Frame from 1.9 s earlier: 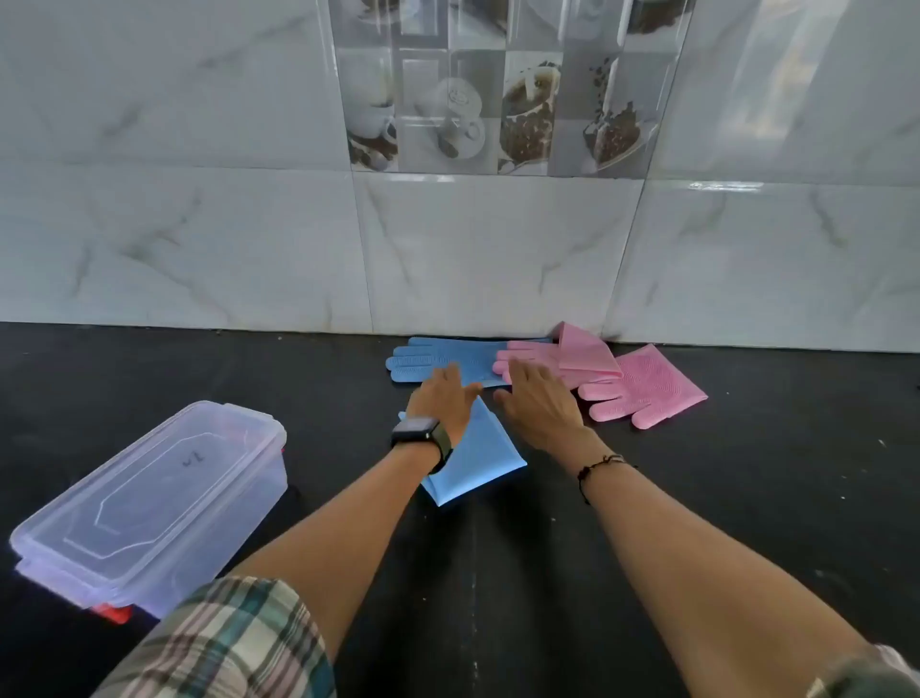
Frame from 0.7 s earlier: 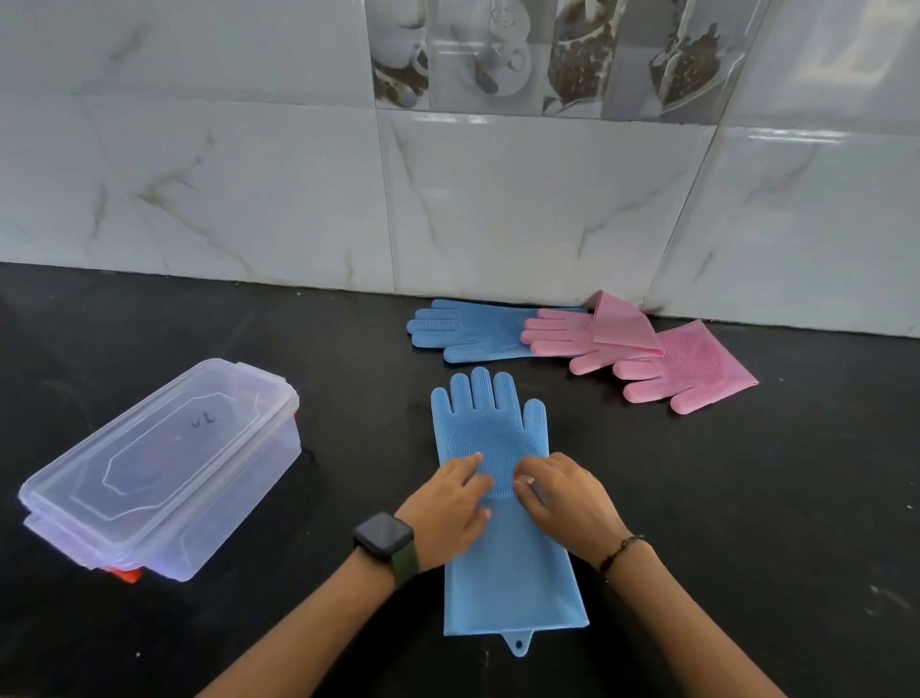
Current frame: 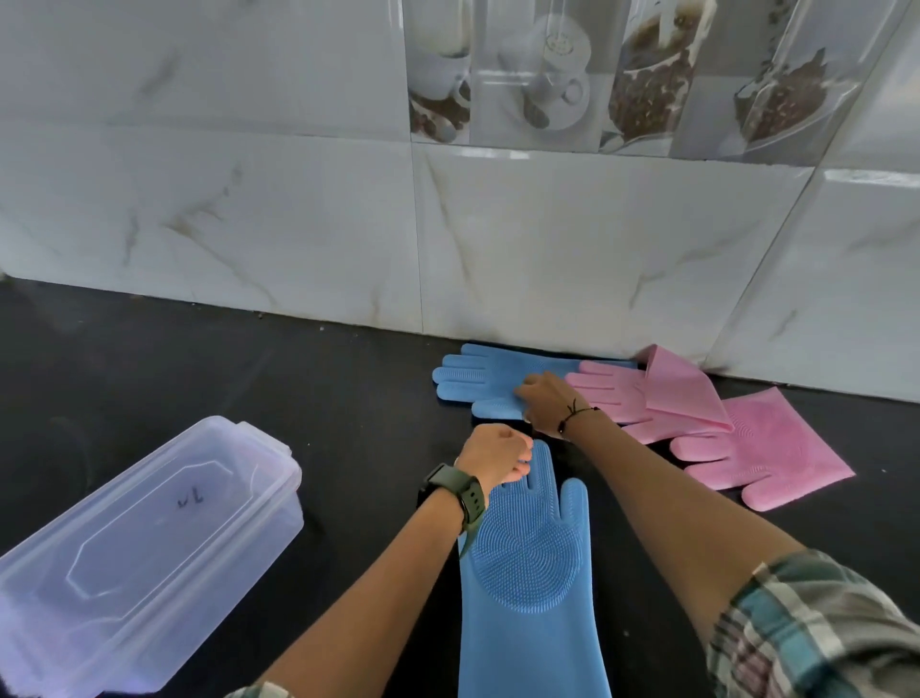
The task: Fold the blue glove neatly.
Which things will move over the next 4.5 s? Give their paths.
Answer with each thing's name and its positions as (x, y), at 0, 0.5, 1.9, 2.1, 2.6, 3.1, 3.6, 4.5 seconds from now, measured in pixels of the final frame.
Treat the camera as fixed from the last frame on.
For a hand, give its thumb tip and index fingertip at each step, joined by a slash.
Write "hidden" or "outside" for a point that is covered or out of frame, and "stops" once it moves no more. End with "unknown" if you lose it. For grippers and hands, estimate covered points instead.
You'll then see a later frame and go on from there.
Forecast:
blue rubber glove: (529, 597) (529, 597) (529, 597) (529, 597) (529, 597) (520, 597) (533, 646) (525, 643)
blue rubber glove: (509, 383) (527, 367) (527, 600) (530, 606) (527, 618) (530, 641) (532, 637) (524, 633)
left hand: (517, 451)/(530, 449) (520, 403)/(506, 382) (469, 488)/(441, 437) (483, 589)/(467, 533) (462, 664)/(438, 578) (452, 691)/(441, 625) outside/(503, 676) (464, 680)/(478, 669)
right hand: (529, 403)/(523, 399) (539, 337)/(538, 348) (554, 547)/(571, 537) (567, 627)/(582, 575) (589, 678)/(590, 642) outside/(599, 661) outside/(595, 669) outside

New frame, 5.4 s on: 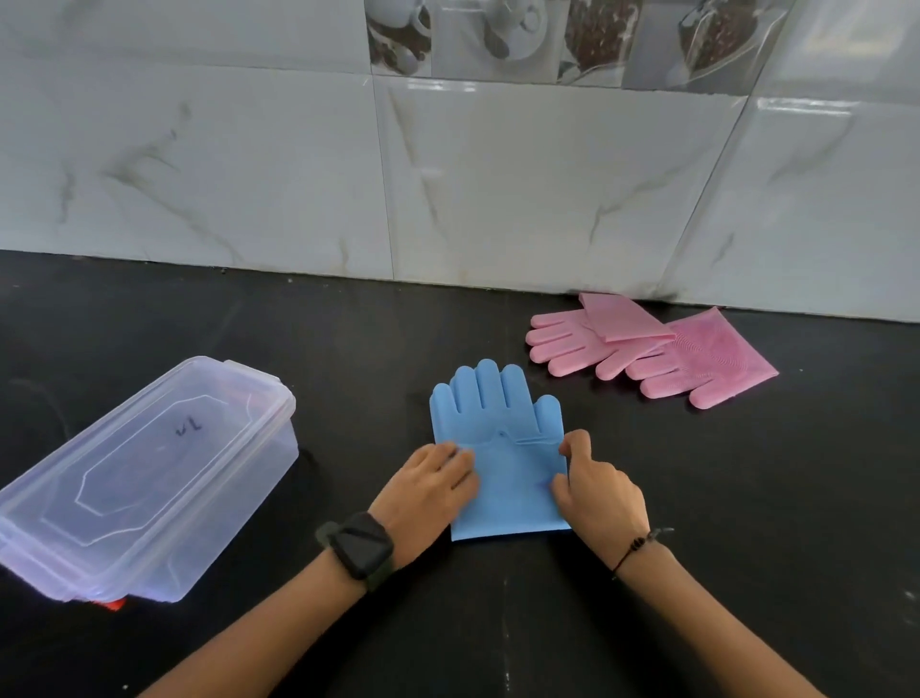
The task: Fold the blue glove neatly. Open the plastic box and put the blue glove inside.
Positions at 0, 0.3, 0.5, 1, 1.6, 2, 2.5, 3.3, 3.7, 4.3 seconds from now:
blue rubber glove: (506, 468) (509, 460) (507, 453) (488, 392) (509, 430) (572, 543) (530, 578) stops
blue rubber glove: (506, 461) (509, 453) (507, 447) (488, 388) (509, 425) (573, 540) (530, 590) stops
clear plastic box with red latches: (161, 504) (161, 504) (161, 504) (161, 504) (161, 504) (161, 504) (208, 489) (365, 414) (357, 402) (357, 402)
clear plastic lid: (139, 465) (139, 465) (139, 465) (139, 465) (139, 465) (139, 465) (167, 448) (356, 364) (327, 456) (338, 540)
left hand: (449, 506)/(471, 481) (435, 509)/(466, 495) (451, 471)/(468, 461) (453, 362)/(425, 372) (477, 415)/(454, 431) (522, 505)/(474, 498) outside (244, 387)/(244, 407) (127, 493)/(177, 471) (321, 497)/(342, 485)
right hand: (565, 472)/(566, 449) (595, 496)/(556, 448) (584, 487)/(544, 456) (517, 374)/(534, 405) (530, 404)/(543, 422) (594, 506)/(629, 538) (232, 360)/(278, 374) (432, 370)/(444, 361) (453, 470)/(431, 466) (493, 523)/(483, 496)

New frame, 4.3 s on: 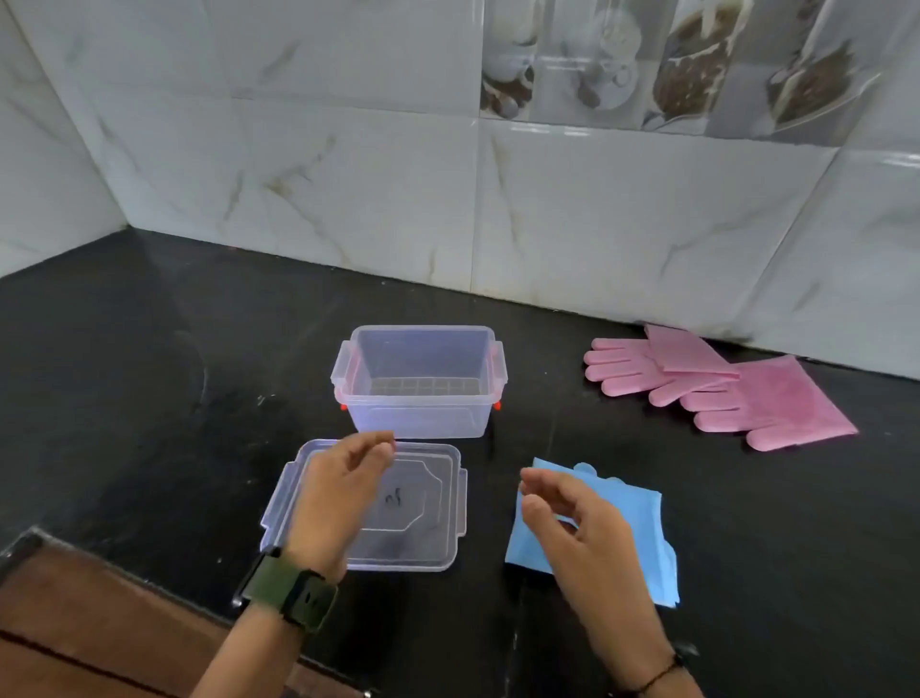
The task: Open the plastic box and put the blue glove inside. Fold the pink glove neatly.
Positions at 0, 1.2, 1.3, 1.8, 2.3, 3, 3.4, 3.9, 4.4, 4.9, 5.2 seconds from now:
blue rubber glove: (611, 525) (433, 310) (419, 331) (424, 385) (416, 387) stops
blue rubber glove: (611, 521) (433, 306) (419, 326) (424, 381) (417, 384) stops
pink rubber glove: (772, 404) (772, 404) (772, 404) (772, 404) (772, 404) (764, 406) (776, 405) (737, 346) (649, 465) (598, 507) (601, 502)
left hand: (386, 440)/(404, 434) (398, 308)/(410, 309) (386, 329)/(388, 331) (394, 351)/(392, 371) (595, 286)/(606, 287) (713, 363)/(706, 373) (819, 443)/(802, 462) (750, 389)/(749, 381) (575, 383)/(581, 387) (564, 433)/(557, 405) (614, 430)/(617, 426)
right hand: (522, 490)/(517, 467) (467, 326)/(465, 316) (450, 348)/(447, 337) (450, 379)/(455, 358) (619, 308)/(620, 315) (777, 376)/(763, 382) (778, 359)/(786, 372) (796, 298)/(786, 308) (686, 419)/(676, 422) (635, 450)/(645, 462) (663, 404)/(665, 418)

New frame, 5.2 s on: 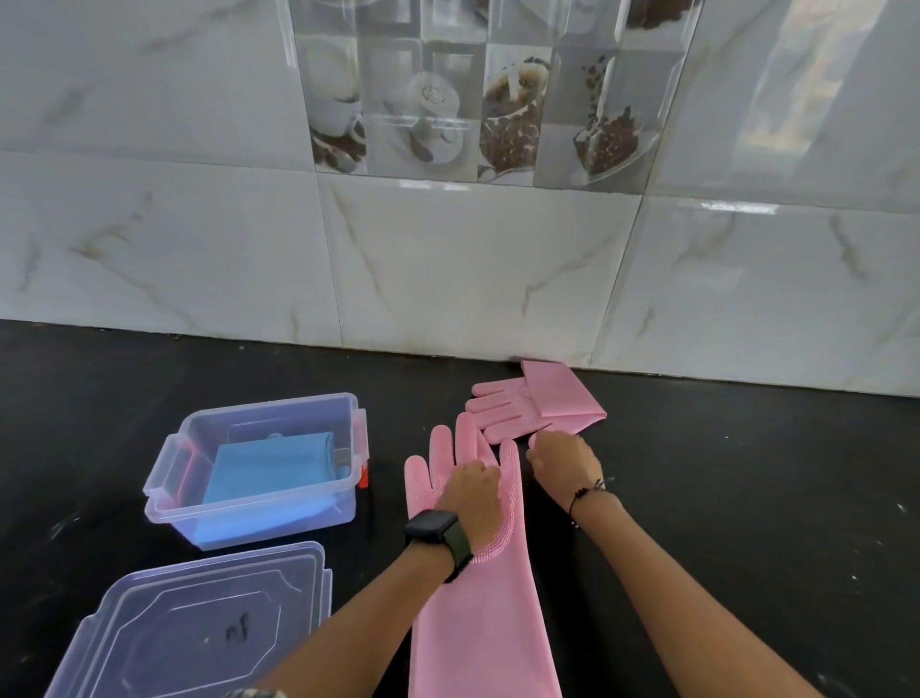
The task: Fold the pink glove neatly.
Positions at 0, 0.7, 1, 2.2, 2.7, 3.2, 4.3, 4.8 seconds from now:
pink rubber glove: (479, 573) (479, 549) (479, 549) (479, 549) (479, 549) (479, 549) (481, 564) (477, 573)
pink rubber glove: (539, 400) (559, 388) (551, 385) (512, 574) (461, 586) (471, 572) (480, 555) (477, 565)
left hand: (490, 483)/(494, 477) (508, 458)/(510, 432) (526, 444)/(530, 438) (536, 495)/(519, 466) (438, 492)/(456, 503) (432, 509)/(432, 493) (421, 587)/(416, 587) (420, 621)/(451, 597)
right hand: (534, 446)/(539, 459) (574, 407)/(578, 415) (580, 374)/(579, 390) (545, 472)/(537, 470) (428, 483)/(430, 506) (527, 478)/(525, 481) (536, 569)/(537, 541) (573, 642)/(531, 616)

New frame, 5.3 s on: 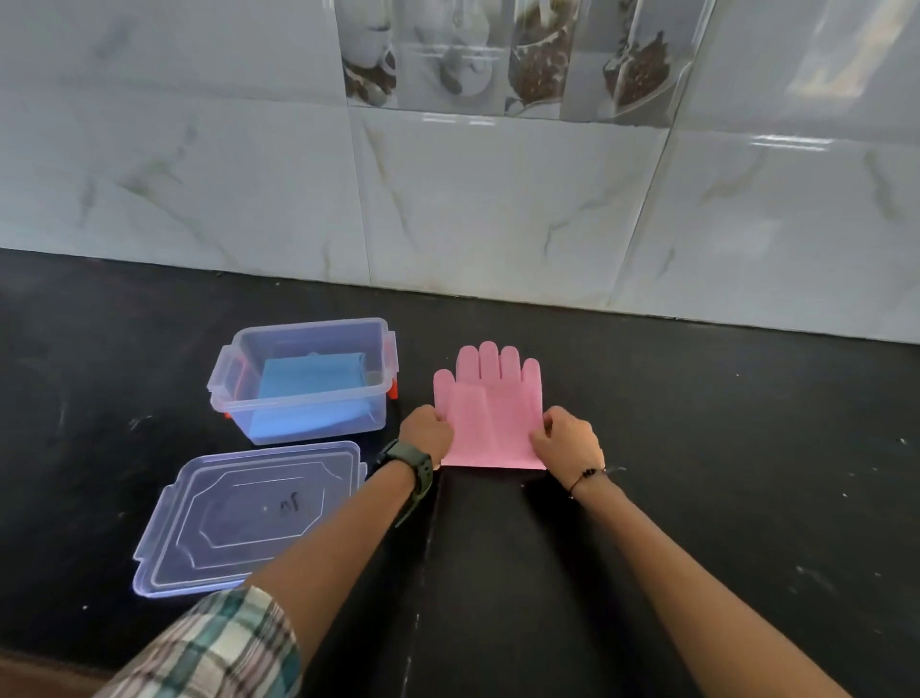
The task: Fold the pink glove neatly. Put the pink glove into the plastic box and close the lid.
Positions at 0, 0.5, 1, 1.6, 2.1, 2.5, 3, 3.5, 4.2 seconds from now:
pink rubber glove: (490, 420) (494, 418) (493, 354) (489, 359) (462, 258) (309, 335) (311, 375) (294, 369) (294, 369)
pink rubber glove: (490, 414) (494, 412) (493, 350) (489, 355) (461, 252) (306, 330) (307, 369) (293, 364) (293, 364)
clear plastic lid: (247, 517) (247, 517) (247, 517) (247, 517) (247, 517) (247, 517) (247, 517) (256, 512) (268, 379)
left hand: (441, 422)/(442, 424) (452, 431)/(478, 410) (441, 340)/(452, 350) (464, 355)/(458, 369) (431, 263)/(429, 254) (266, 340)/(278, 331) (269, 371)/(276, 346) (172, 511)/(195, 475) (164, 408)/(178, 408)
right hand: (543, 432)/(542, 435) (573, 452)/(530, 420) (519, 351)/(536, 370) (507, 347)/(519, 369) (485, 249)/(496, 258) (336, 325)/(353, 334) (344, 350)/(353, 344) (370, 492)/(356, 482) (375, 391)/(364, 378)

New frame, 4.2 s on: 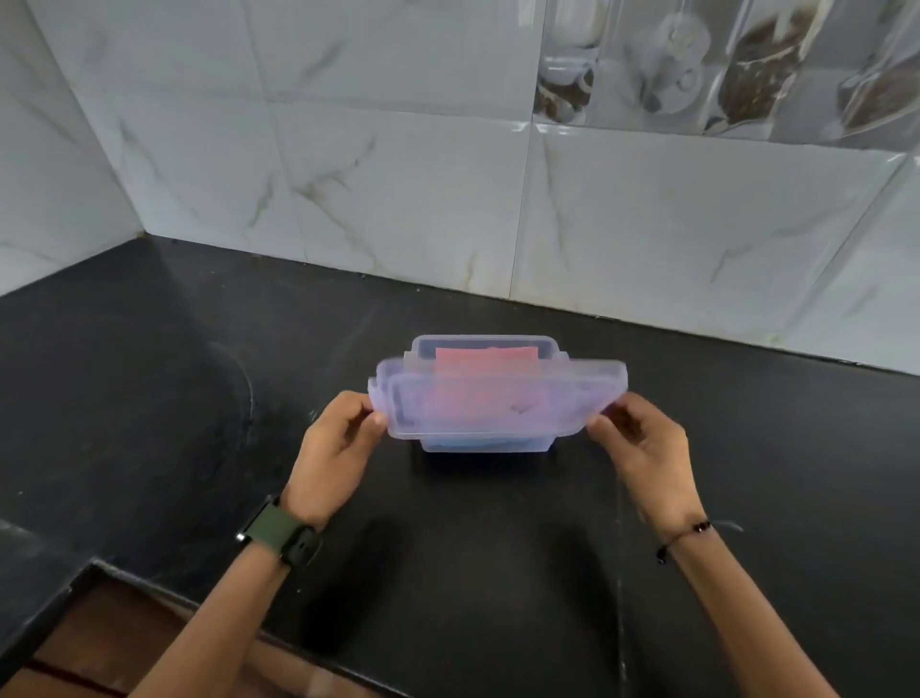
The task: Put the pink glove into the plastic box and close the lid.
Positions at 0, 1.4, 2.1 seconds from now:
blue rubber glove: (486, 443) (485, 436) (682, 411)
blue rubber glove: (486, 442) (485, 435) (683, 410)
pink rubber glove: (486, 383) (485, 383) (694, 355)
pink rubber glove: (486, 377) (485, 379) (695, 350)
clear plastic box with red latches: (486, 397) (485, 406) (691, 379)
clear plastic lid: (497, 397) (485, 374) (706, 346)
left hand: (381, 411)/(392, 413) (410, 357)/(401, 380) (615, 306)/(592, 339)
right hand: (585, 418)/(580, 405) (564, 367)/(560, 375) (802, 348)/(789, 373)

